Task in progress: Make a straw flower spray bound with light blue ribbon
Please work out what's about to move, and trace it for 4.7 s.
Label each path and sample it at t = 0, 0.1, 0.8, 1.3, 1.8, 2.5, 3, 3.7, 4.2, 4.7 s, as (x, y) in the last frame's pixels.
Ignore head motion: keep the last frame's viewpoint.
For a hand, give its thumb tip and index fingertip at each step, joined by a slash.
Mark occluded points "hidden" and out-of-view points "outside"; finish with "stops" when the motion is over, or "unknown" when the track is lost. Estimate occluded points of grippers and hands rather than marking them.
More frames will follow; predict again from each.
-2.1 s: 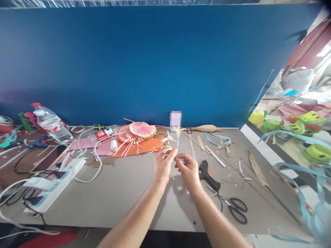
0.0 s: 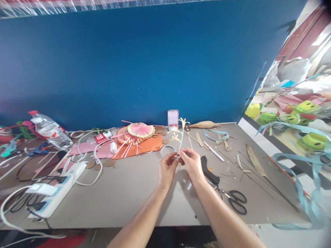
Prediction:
straw flower spray with light blue ribbon: (181, 142) (182, 142) (182, 143) (177, 144) (176, 143) (176, 143) (176, 141) (179, 138) (179, 136) (182, 132)
left hand: (179, 159)/(178, 154) (180, 158)/(179, 154) (179, 156)/(179, 158) (178, 157)/(176, 159) (176, 156)/(175, 158) (175, 156)/(172, 157) (175, 153)/(173, 156) (176, 153)/(174, 156) (177, 148)/(174, 152) (177, 144)/(178, 144)

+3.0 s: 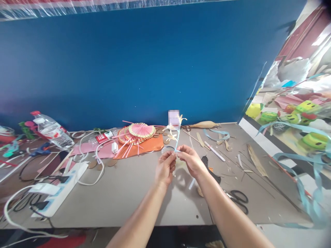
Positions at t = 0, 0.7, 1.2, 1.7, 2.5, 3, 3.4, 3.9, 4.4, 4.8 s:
straw flower spray with light blue ribbon: (177, 141) (180, 138) (180, 136) (183, 132) (184, 131) (181, 131) (181, 131) (184, 131) (181, 133) (177, 135)
left hand: (176, 153)/(174, 156) (177, 152)/(175, 155) (178, 148)/(175, 151) (178, 144)/(179, 144) (179, 140)/(179, 141) (179, 141)/(177, 142) (178, 143)/(178, 143) (181, 144)/(178, 144) (181, 144)/(180, 145) (179, 144)/(177, 145)

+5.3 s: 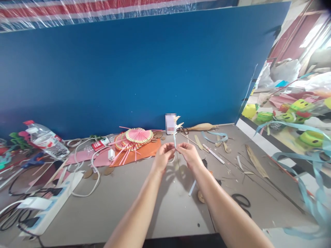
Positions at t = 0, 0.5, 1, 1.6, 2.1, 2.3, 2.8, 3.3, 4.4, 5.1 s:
straw flower spray with light blue ribbon: (175, 139) (169, 138) (168, 141) (173, 142) (173, 142) (173, 142) (172, 142) (172, 143) (166, 142) (166, 144)
left hand: (176, 149)/(175, 146) (176, 145)/(174, 147) (174, 146)/(172, 148) (176, 149)/(175, 150) (175, 147)/(174, 151) (176, 147)/(175, 151) (174, 148)/(173, 152) (174, 149)/(174, 153) (172, 148)/(171, 150) (174, 149)/(173, 152)
right hand: (176, 149)/(177, 150) (177, 150)/(175, 151) (175, 154)/(177, 154) (175, 152)/(177, 154) (177, 149)/(177, 148) (179, 148)/(177, 148) (181, 148)/(180, 152) (175, 152)/(176, 155) (174, 162)/(174, 166) (178, 160)/(173, 158)

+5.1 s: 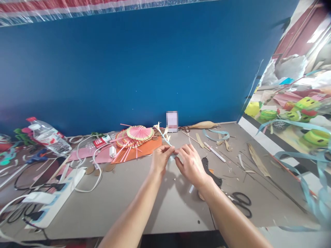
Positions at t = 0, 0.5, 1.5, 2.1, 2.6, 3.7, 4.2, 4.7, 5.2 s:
straw flower spray with light blue ribbon: (167, 141) (166, 141) (164, 142) (167, 145) (161, 140) (165, 145) (166, 144) (166, 148) (164, 149)
left hand: (175, 147)/(174, 150) (175, 148)/(176, 150) (174, 150)/(174, 151) (173, 154)/(171, 155) (167, 145)/(165, 148) (173, 154)/(173, 156) (175, 155)/(175, 156) (173, 161)/(173, 160) (168, 162)/(169, 164)
right hand: (179, 158)/(174, 155) (182, 152)/(183, 155) (180, 152)/(183, 157) (176, 167)/(175, 172) (193, 147)/(192, 147) (176, 157)/(176, 162) (176, 154)/(178, 160) (176, 163)/(175, 166) (170, 170)/(168, 178)

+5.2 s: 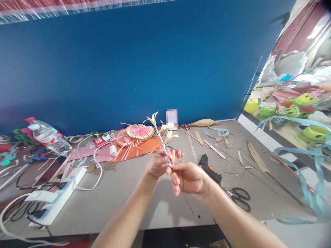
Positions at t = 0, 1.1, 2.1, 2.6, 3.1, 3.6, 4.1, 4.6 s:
straw flower spray with light blue ribbon: (164, 146) (163, 139) (165, 145) (170, 146) (169, 148) (164, 150) (163, 147) (166, 147)
left hand: (168, 158)/(169, 160) (173, 144)/(173, 147) (175, 154)/(175, 157) (177, 156)/(176, 159) (176, 159)/(176, 161) (174, 162)/(173, 164) (172, 152)/(169, 156) (175, 154)/(174, 157)
right hand: (171, 167)/(168, 174) (178, 153)/(173, 148) (182, 157)/(183, 158) (179, 158)/(180, 161) (180, 162)/(183, 166) (177, 169)/(177, 168) (186, 163)/(185, 163) (181, 167)/(174, 162)

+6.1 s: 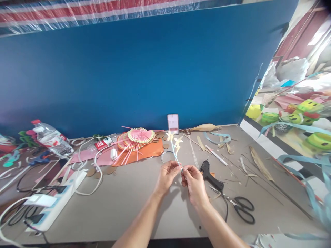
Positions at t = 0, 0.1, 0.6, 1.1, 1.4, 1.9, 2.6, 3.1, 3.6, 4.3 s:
straw flower spray with light blue ribbon: (175, 156) (178, 156) (174, 156) (182, 158) (182, 159) (182, 159) (182, 162) (181, 162) (176, 156) (176, 149)
left hand: (180, 167)/(181, 167) (182, 168)/(181, 165) (179, 166)/(178, 166) (182, 170)/(182, 170) (180, 172)/(181, 172) (180, 173)/(180, 175) (180, 174)/(180, 176) (180, 175)/(180, 177) (181, 168)/(181, 168) (179, 158)/(179, 158)
right hand: (183, 167)/(184, 171) (183, 166)/(184, 170) (185, 163)/(185, 159) (183, 148)/(183, 148) (186, 147)/(186, 153) (188, 149)/(187, 157) (186, 151)/(184, 156) (186, 152)/(180, 154) (180, 149)/(178, 141) (180, 162)/(180, 161)

